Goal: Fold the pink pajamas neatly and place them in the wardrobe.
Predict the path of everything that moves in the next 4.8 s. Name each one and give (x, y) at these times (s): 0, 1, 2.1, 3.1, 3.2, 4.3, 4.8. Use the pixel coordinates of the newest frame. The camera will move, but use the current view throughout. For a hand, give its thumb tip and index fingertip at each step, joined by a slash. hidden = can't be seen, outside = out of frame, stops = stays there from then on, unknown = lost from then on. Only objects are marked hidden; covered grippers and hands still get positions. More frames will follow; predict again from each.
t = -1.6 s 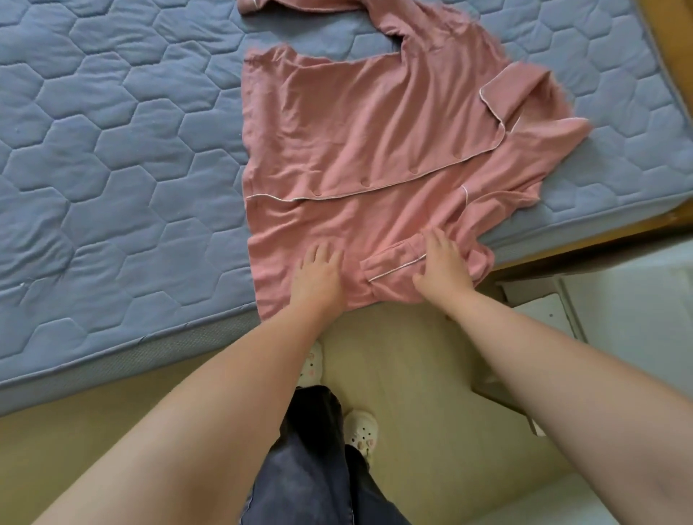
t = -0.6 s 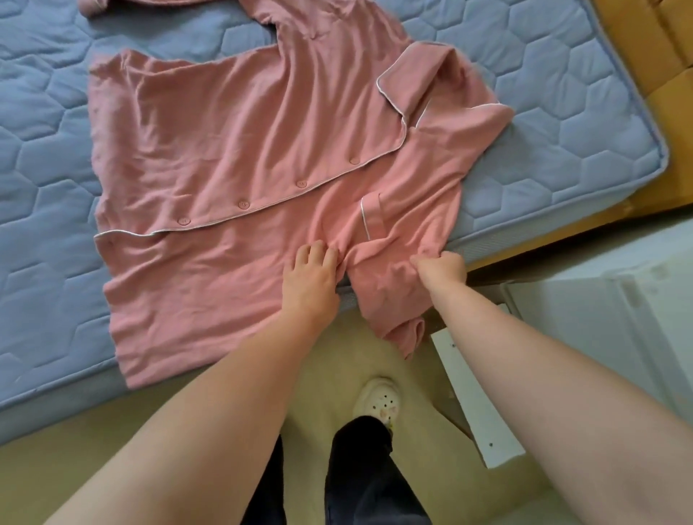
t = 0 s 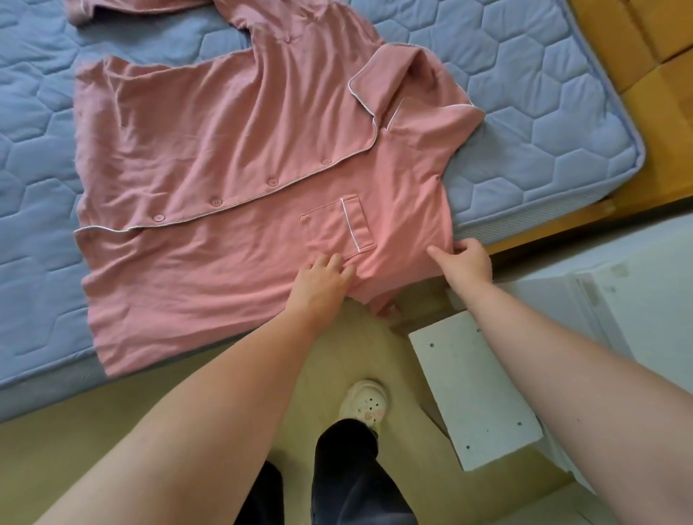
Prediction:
pink pajama shirt: (249, 173) (242, 161) (266, 141) (292, 97) (289, 82) (288, 89) (279, 74)
left hand: (334, 295)/(344, 271) (337, 199)/(353, 188) (403, 176)/(404, 178) (430, 50)/(434, 57) (432, 67)/(436, 72) (418, 73)/(422, 78) (399, 50)/(400, 61)
right hand: (430, 245)/(449, 243) (432, 156)/(431, 142) (473, 161)/(469, 159) (475, 117)/(463, 131) (476, 98)/(480, 113) (447, 145)/(464, 159) (470, 164)/(462, 152)

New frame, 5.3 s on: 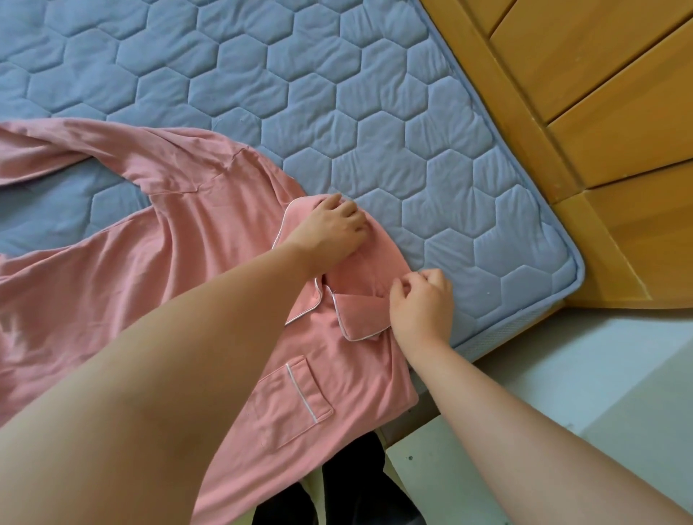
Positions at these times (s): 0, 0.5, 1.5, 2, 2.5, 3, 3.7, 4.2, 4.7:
pink pajama shirt: (200, 265) (198, 252) (202, 267) (169, 321) (172, 334) (180, 330) (180, 334) (181, 334) (172, 338)
left hand: (342, 235)/(341, 240) (351, 205)/(347, 209) (324, 210)/(335, 196) (289, 239)/(282, 233) (301, 262)/(310, 240) (366, 322)/(355, 311) (338, 312)/(331, 271) (331, 282)/(319, 272) (258, 304)/(259, 285)
right hand: (397, 279)/(400, 281) (395, 265)/(392, 278) (417, 294)/(408, 268) (362, 232)/(352, 205) (361, 217)/(349, 211) (414, 300)/(385, 294) (376, 256)/(379, 238) (357, 234)/(354, 228) (320, 283)/(313, 252)

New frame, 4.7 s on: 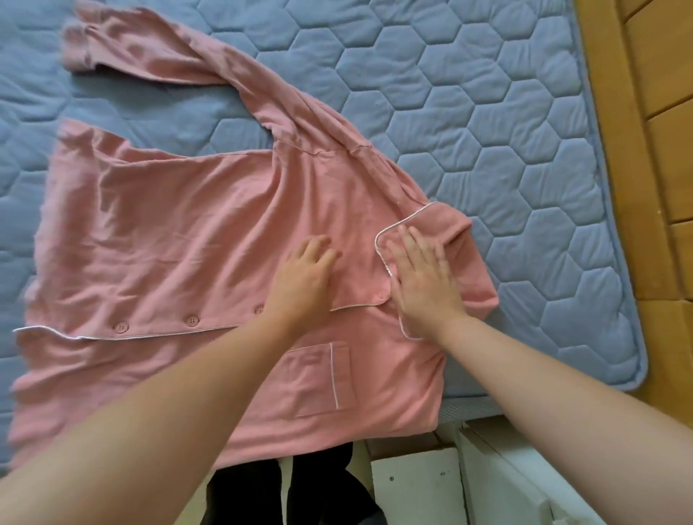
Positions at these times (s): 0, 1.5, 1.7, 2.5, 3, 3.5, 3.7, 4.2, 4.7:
pink pajama shirt: (244, 276) (262, 268) (266, 266) (300, 221) (300, 226) (286, 255) (281, 249) (283, 248) (278, 260)
left hand: (333, 278)/(334, 261) (223, 160)/(214, 131) (222, 127)/(215, 119) (287, 109)/(235, 44) (287, 106)/(236, 42) (276, 93)/(239, 48) (305, 58)/(299, 69) (315, 121)/(313, 119) (315, 118)/(301, 140)
right hand: (395, 282)/(394, 250) (301, 39)/(327, 29) (310, 39)/(334, 52) outside (349, 15)/(348, 36) (415, 53)/(413, 72) (384, 72)/(386, 98) (355, 107)/(370, 127) (403, 136)/(403, 148)

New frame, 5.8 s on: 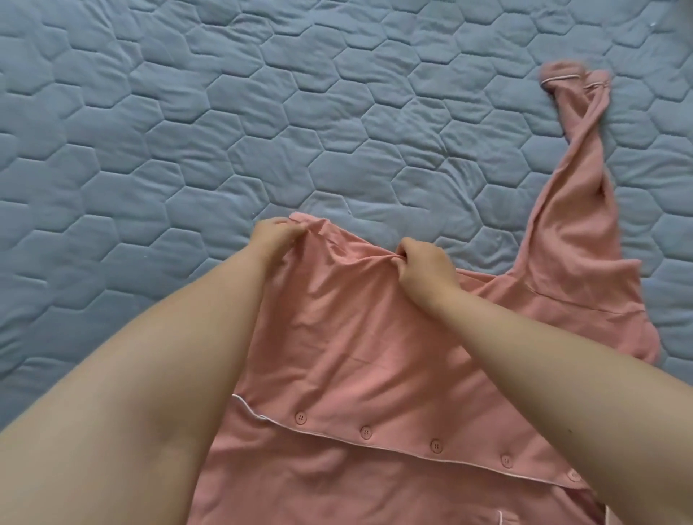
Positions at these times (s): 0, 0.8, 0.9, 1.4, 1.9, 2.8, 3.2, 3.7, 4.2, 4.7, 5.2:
pink pajama shirt: (433, 401) (424, 402) (428, 399) (429, 403) (426, 406) (442, 394) (502, 354) (533, 316) (524, 315) (512, 326) (513, 320)
left hand: (308, 227)/(305, 232) (300, 231)/(298, 207) (305, 244)/(316, 228) (286, 226)/(298, 220) (291, 237)/(287, 232) (472, 215)/(468, 182) (493, 182)/(497, 145) (489, 186)/(486, 156) stops
right hand: (396, 253)/(402, 255) (418, 255)/(402, 248) (412, 255)/(396, 247) (390, 255)/(398, 265) (387, 262)/(393, 254) (540, 213)/(549, 181) (585, 141)/(584, 137) (628, 69)/(626, 80) (554, 86)/(553, 110) (617, 85)/(649, 72) (559, 77)/(562, 86)

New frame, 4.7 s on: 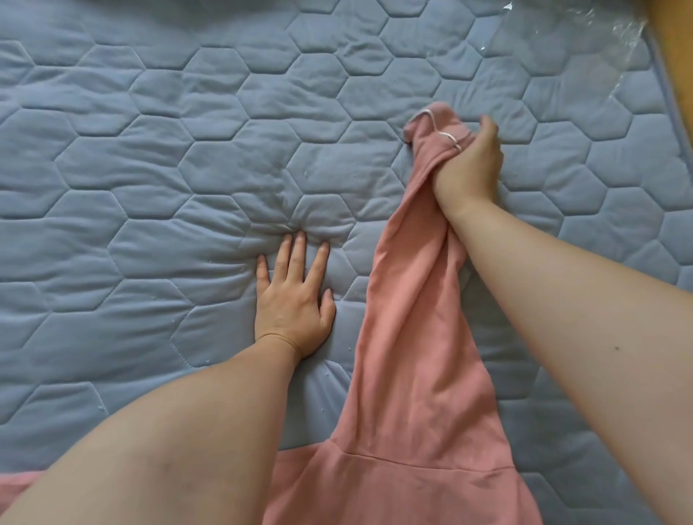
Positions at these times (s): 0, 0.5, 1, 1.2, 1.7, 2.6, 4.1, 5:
pink pajama shirt: (379, 498) (377, 494) (368, 495) outside outside outside outside outside
left hand: (325, 291)/(319, 246) (326, 291)/(321, 246) (325, 288)/(321, 245) (319, 288)/(323, 237) (324, 404)/(344, 416) outside outside outside
right hand: (448, 141)/(483, 118) (381, 136)/(390, 145) (423, 152)/(416, 139) (422, 208)/(410, 178) (451, 450)/(465, 455) outside outside outside

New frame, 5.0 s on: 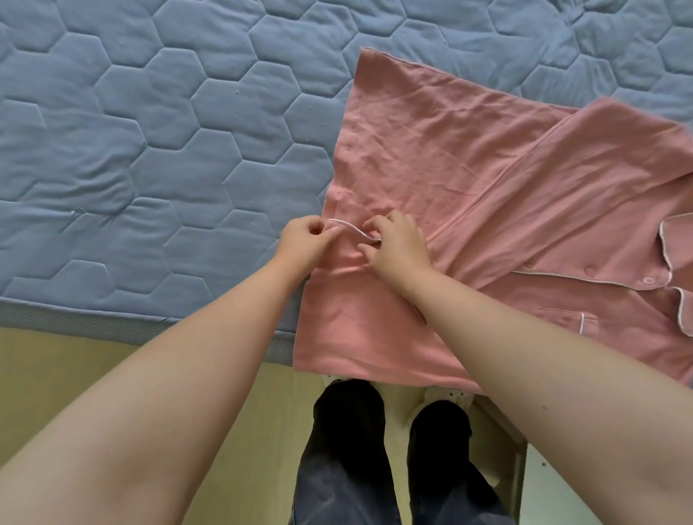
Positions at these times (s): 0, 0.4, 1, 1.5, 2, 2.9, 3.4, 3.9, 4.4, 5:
pink pajama shirt: (504, 244) (499, 241) (502, 237) (511, 244) (509, 250) (552, 243) (507, 244) (512, 252) (497, 262) (532, 297)
left hand: (339, 228)/(331, 240) (327, 251)/(328, 259) (312, 190)/(319, 222) (349, 231)/(362, 206) (536, 198)/(542, 161) (644, 130)/(653, 114) (597, 214)/(597, 173) (569, 390)/(574, 348) (530, 430)/(499, 399) (594, 488)/(582, 475)
right hand: (359, 242)/(364, 227) (358, 238)/(364, 223) (353, 253)/(354, 254) (416, 246)/(413, 242) (618, 209)/(621, 198) outside (653, 222)/(652, 189) (675, 424)/(680, 402) (593, 418)/(592, 413) (669, 469)/(644, 457)

